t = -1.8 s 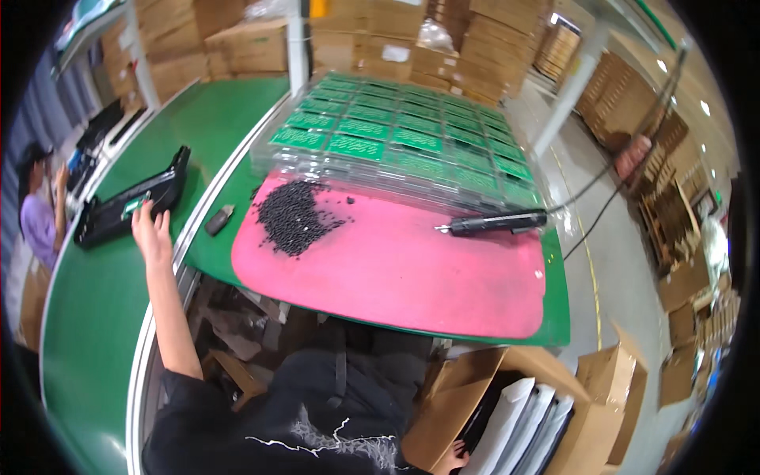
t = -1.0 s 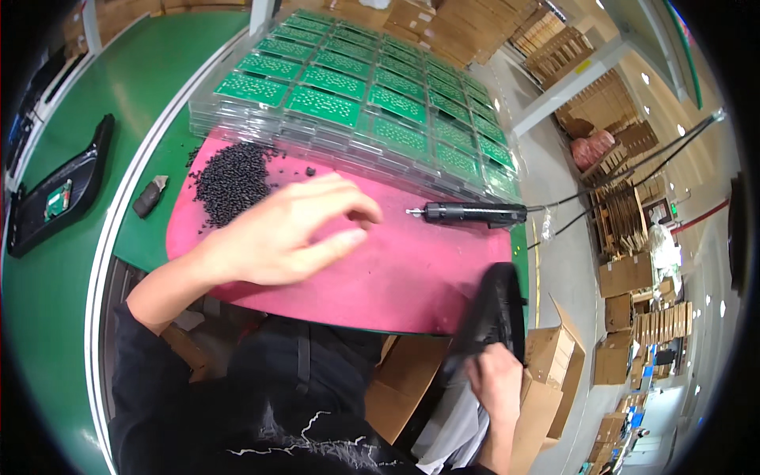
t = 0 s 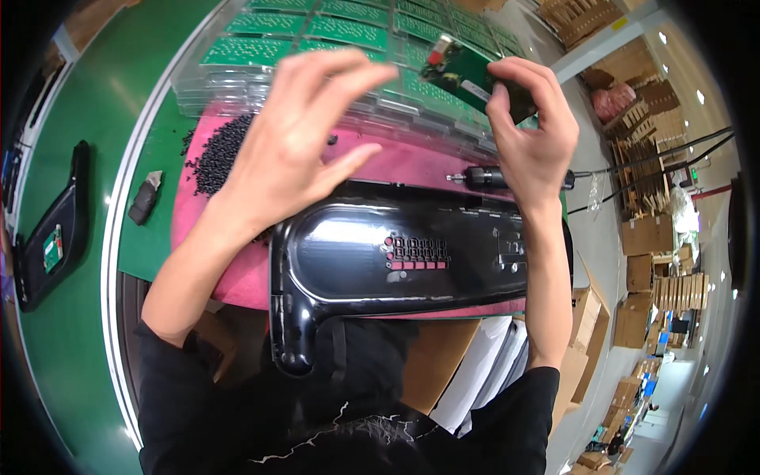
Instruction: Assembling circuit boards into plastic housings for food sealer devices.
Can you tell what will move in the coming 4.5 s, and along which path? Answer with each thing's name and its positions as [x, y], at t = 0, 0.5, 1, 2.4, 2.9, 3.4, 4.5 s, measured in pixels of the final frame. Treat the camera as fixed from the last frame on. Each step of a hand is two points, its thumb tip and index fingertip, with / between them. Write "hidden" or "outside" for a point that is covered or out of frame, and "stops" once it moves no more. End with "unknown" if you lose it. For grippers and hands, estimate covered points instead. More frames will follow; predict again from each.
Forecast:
green circuit board: [475, 78] [452, 215] [419, 287] [411, 249] stops
black electric screwdriver: [513, 178] [513, 178] [513, 178] [513, 178] [513, 178] [513, 178] [536, 163]
left hand: [368, 139]/[389, 72] [378, 226]/[416, 164] [369, 294]/[406, 243] [357, 274]/[373, 225] [358, 276]/[370, 224] [378, 273]/[384, 215] [314, 156]/[319, 144]
right hand: [500, 84]/[499, 66] [511, 203]/[519, 196] [455, 289]/[463, 273] [448, 275]/[456, 232] [448, 277]/[457, 233] [470, 275]/[481, 215] [555, 147]/[552, 123]

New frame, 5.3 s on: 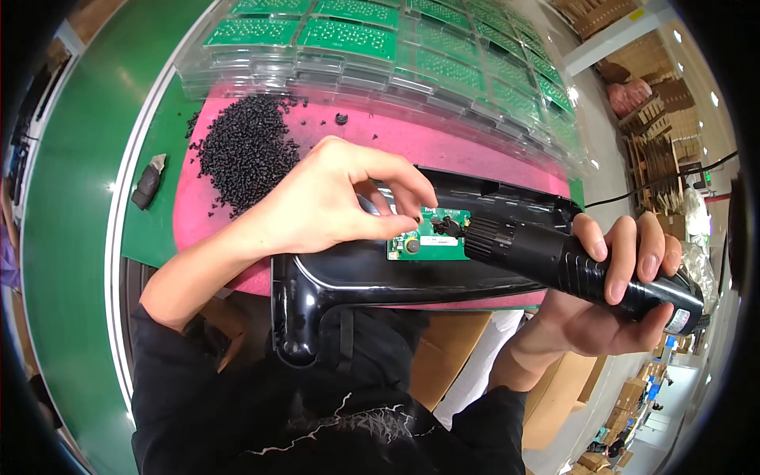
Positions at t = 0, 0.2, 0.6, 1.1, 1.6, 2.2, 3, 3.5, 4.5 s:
black electric screwdriver: [576, 268] [567, 264] [556, 263] [579, 253] [570, 223] [554, 198] [538, 273] [528, 260] [473, 204]
left hand: [408, 226]/[425, 203] [407, 226]/[420, 207] [409, 238]/[426, 209] [387, 184]/[399, 175] [391, 252]/[394, 239] [378, 247]/[399, 231] [395, 256]/[391, 243] [395, 239]/[390, 230] [386, 217]/[387, 205]
right hand: [664, 326]/[671, 270] [658, 324]/[665, 267] [644, 319]/[649, 260] [635, 284]/[643, 216] [605, 216]/[600, 182] [582, 200]/[563, 161] [642, 345]/[643, 287] [630, 348]/[632, 274] [529, 215]/[508, 171]

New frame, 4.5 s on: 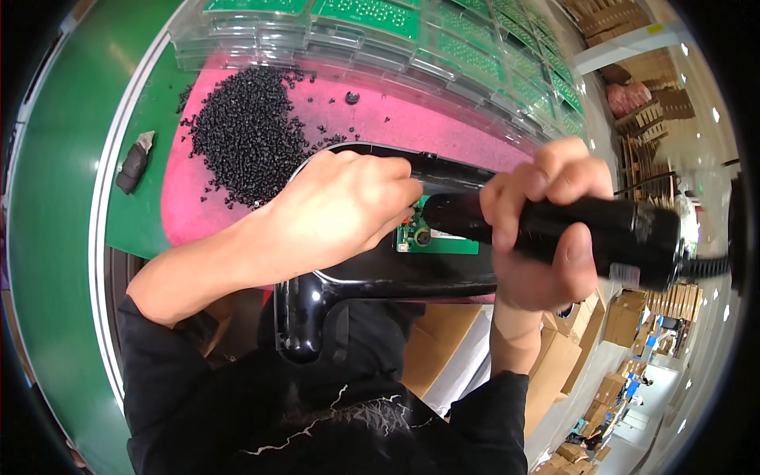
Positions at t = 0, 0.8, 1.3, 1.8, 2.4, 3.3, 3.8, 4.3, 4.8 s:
black electric screwdriver: [552, 230] [569, 289] [549, 273] [554, 286] [589, 292] [580, 318] [595, 286] [581, 262] [588, 234]
left hand: [400, 208]/[403, 195] [405, 232]/[420, 220] [417, 203]/[403, 195] [406, 225]/[402, 210] [415, 238]/[420, 201] [417, 247]/[430, 233] [418, 284]/[449, 177] [396, 202]/[412, 183] [391, 167]/[418, 146]
right hand: [580, 237]/[552, 181] [628, 356]/[625, 283] [570, 336]/[559, 255] [598, 354]/[590, 269] [656, 344]/[646, 295] [642, 404]/[651, 352] [651, 324]/[641, 268] [622, 285]/[602, 240] [638, 243]/[612, 209]

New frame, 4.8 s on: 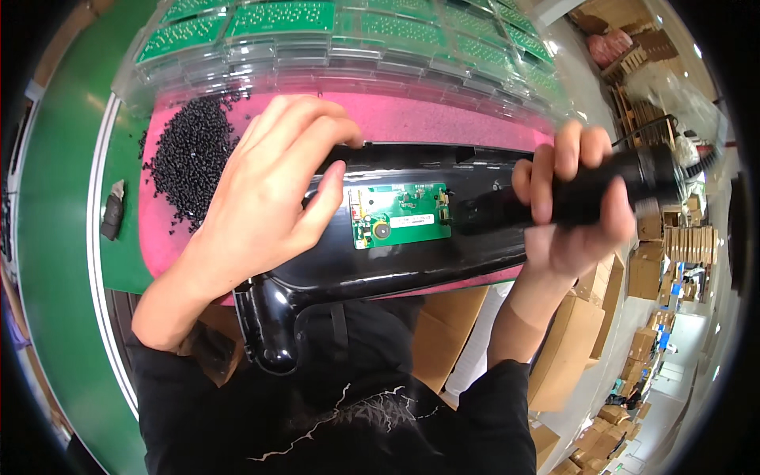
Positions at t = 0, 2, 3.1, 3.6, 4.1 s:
black plastic housing: [398, 226] [68, 175] [42, 272] stops
black plastic housing: hidden [451, 313] [474, 249] [417, 229] [401, 228]
green circuit board: hidden hidden hidden [548, 80] [558, 41]
black electric screwdriver: [570, 194] [502, 117] stops
left hand: [326, 166]/[346, 138] [25, 208]/[31, 204] [409, 224]/[416, 157] [337, 171]/[319, 155] [326, 124]/[323, 104]
right hand: [630, 194]/[589, 158] [449, 323]/[464, 329] [529, 310]/[520, 292] [563, 109]/[560, 81] [575, 68]/[564, 36]

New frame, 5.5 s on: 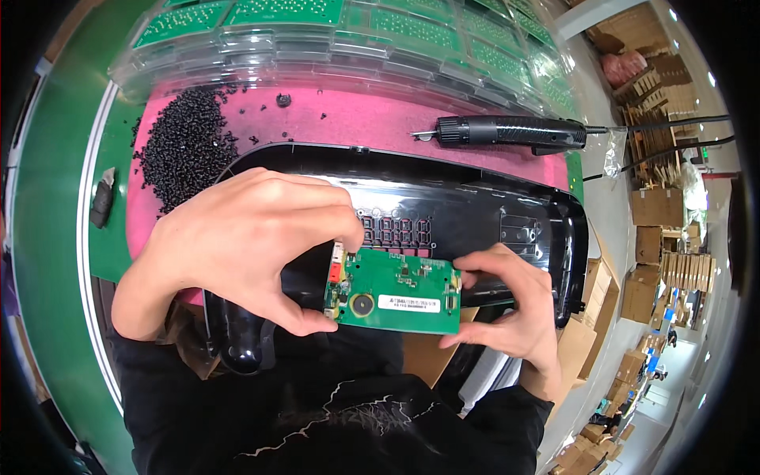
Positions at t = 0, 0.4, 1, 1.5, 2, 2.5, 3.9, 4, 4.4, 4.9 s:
green circuit board: [394, 292] [393, 236] [391, 231] [393, 233] [387, 237] stops
black electric screwdriver: [508, 132] [508, 132] [508, 132] [508, 132] [508, 132] [535, 116] [563, 286] [560, 286] [589, 261] [576, 229]
left hand: [319, 307]/[351, 244] [325, 265]/[351, 201] [320, 262]/[347, 197] [322, 266]/[349, 199] [322, 204]/[332, 156] [225, 145]/[232, 119] [349, 223]/[355, 202] [351, 221]/[356, 200] [334, 202]/[369, 171] [315, 234]/[354, 221]
right hand: [443, 336]/[462, 257] [438, 273]/[454, 215] [437, 268]/[451, 213] [441, 269]/[453, 215] [501, 240]/[528, 183] [580, 122]/[611, 103] [631, 399]/[696, 267] [622, 402]/[693, 268] [670, 321]/[674, 203] [629, 233]/[596, 172]

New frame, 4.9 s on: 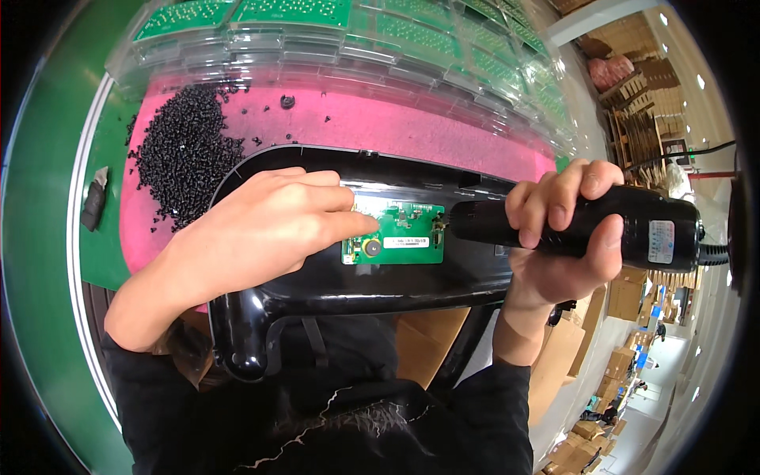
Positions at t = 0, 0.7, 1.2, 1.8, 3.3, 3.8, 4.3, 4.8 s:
black electric screwdriver: [572, 226] [567, 233] [575, 296] [562, 281] [548, 222] [549, 252] [580, 280] [570, 263]
left hand: [322, 234]/[361, 221] [318, 227]/[359, 216] [380, 257]/[407, 217] [359, 215]/[375, 202] [354, 217]/[350, 202] [368, 236]/[368, 208] [357, 213]/[363, 197] [359, 216]/[363, 204]
right hand: [621, 228]/[591, 175] [604, 264]/[573, 195] [672, 387]/[683, 295] [661, 382]/[664, 262] [647, 239]/[587, 169] [680, 316]/[656, 223] [637, 337]/[615, 249] [617, 323]/[594, 233]

